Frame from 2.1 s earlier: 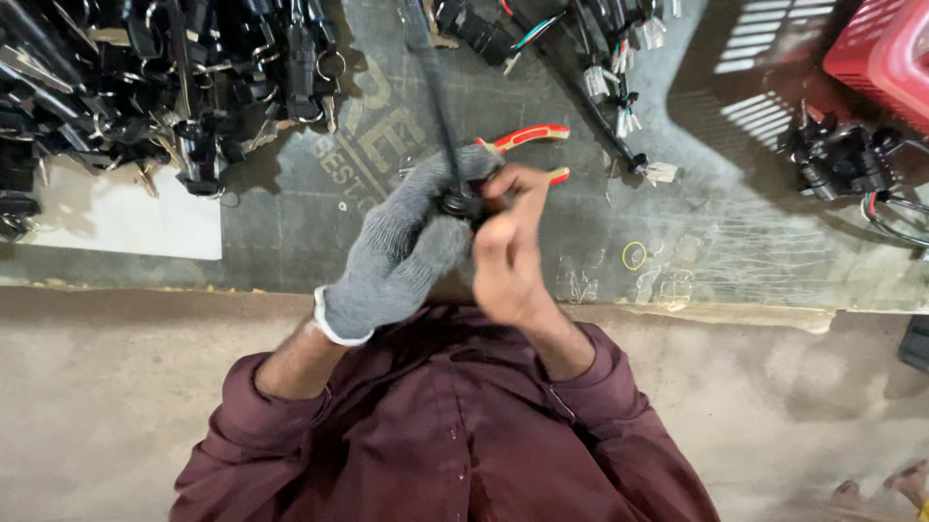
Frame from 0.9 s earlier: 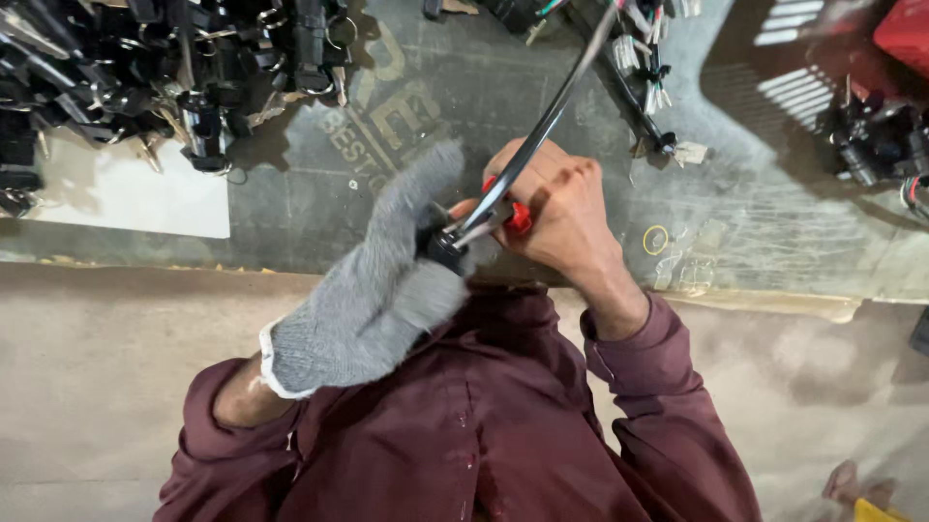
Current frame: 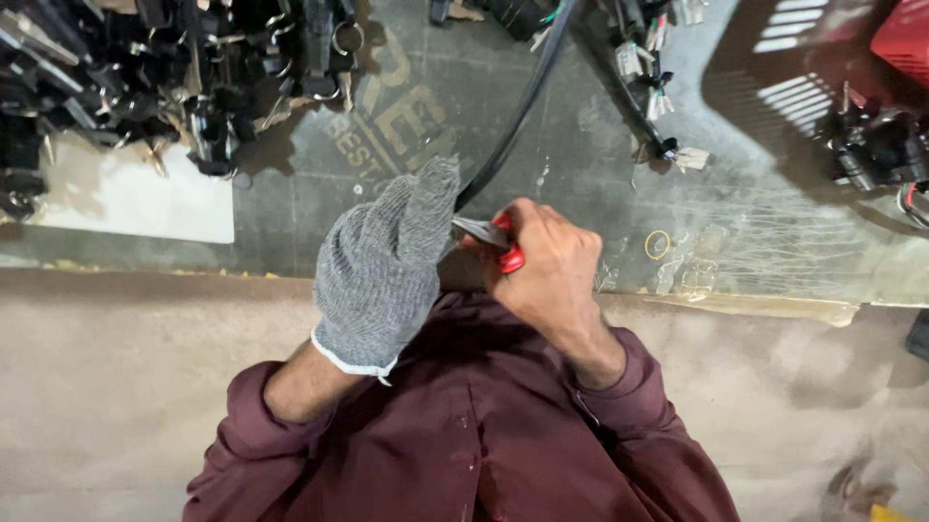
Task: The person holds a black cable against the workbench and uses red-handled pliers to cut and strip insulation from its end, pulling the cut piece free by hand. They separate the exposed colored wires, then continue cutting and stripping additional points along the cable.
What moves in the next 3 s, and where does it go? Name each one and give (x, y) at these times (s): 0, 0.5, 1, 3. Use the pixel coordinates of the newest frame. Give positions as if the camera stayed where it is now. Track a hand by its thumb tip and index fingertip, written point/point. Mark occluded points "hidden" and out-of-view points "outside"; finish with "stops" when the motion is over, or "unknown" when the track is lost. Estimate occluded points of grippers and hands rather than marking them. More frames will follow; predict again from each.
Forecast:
red-handled pliers: (498, 238) (514, 208) (503, 226) (543, 133)
black cable with ignition switch: (495, 157) (475, 162) (521, 199) hidden
left hand: (429, 251)/(440, 176) (430, 246)/(414, 183) (471, 297)/(473, 195) (420, 199)/(407, 142)
right hand: (481, 243)/(507, 224) (489, 211)/(496, 177) (453, 210)/(494, 202) outside

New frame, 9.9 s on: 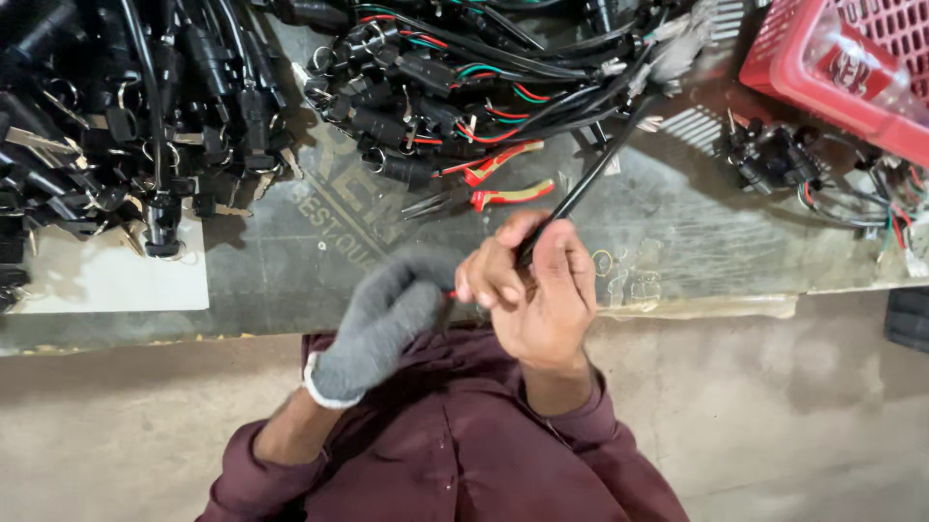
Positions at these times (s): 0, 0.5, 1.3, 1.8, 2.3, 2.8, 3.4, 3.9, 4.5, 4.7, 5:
red-handled pliers: (482, 186) (482, 186) (482, 186) (482, 186) (482, 186) (482, 186) (482, 186) (482, 186) (474, 267) (461, 265) (466, 271)
black cable with ignition switch: (560, 212) (383, 330) (547, 329) (373, 260) (346, 259) (395, 220) (336, 365) (354, 198) (455, 233) (459, 240) (459, 247)
left hand: (427, 295)/(442, 270) (309, 289)/(302, 253) (484, 358)/(481, 344) (417, 259)/(404, 238) (446, 281)/(410, 244) (459, 293)/(423, 239) (442, 365)/(445, 328) (389, 248)/(400, 211) (457, 327)/(423, 237) (447, 325)/(401, 224) (436, 334)/(408, 231)
right hand: (541, 252)/(489, 253) (392, 347)/(409, 324) (845, 277)/(739, 259) (443, 271)/(454, 239) (473, 280)/(447, 241) (459, 278)/(448, 275) (453, 355)/(405, 309) (434, 265)/(468, 193) (460, 265)/(459, 238) (440, 262)/(450, 241) (433, 270)/(451, 247)

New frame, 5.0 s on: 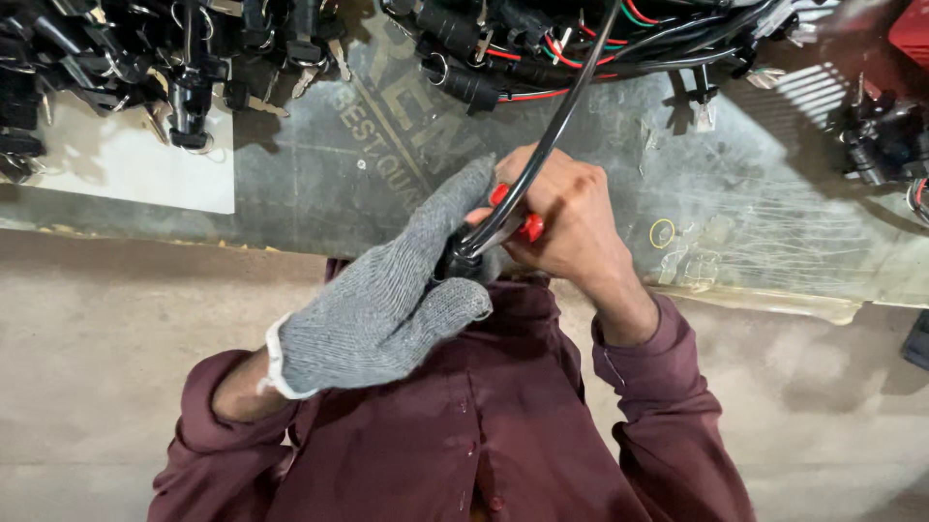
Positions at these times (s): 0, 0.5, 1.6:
black cable with ignition switch: (520, 188) (503, 166) (515, 190)
left hand: (478, 282)/(464, 161) (462, 255)/(448, 181) (490, 283)/(459, 183)
right hand: (475, 211)/(502, 188) (491, 234)/(519, 209) (501, 238)/(510, 208)

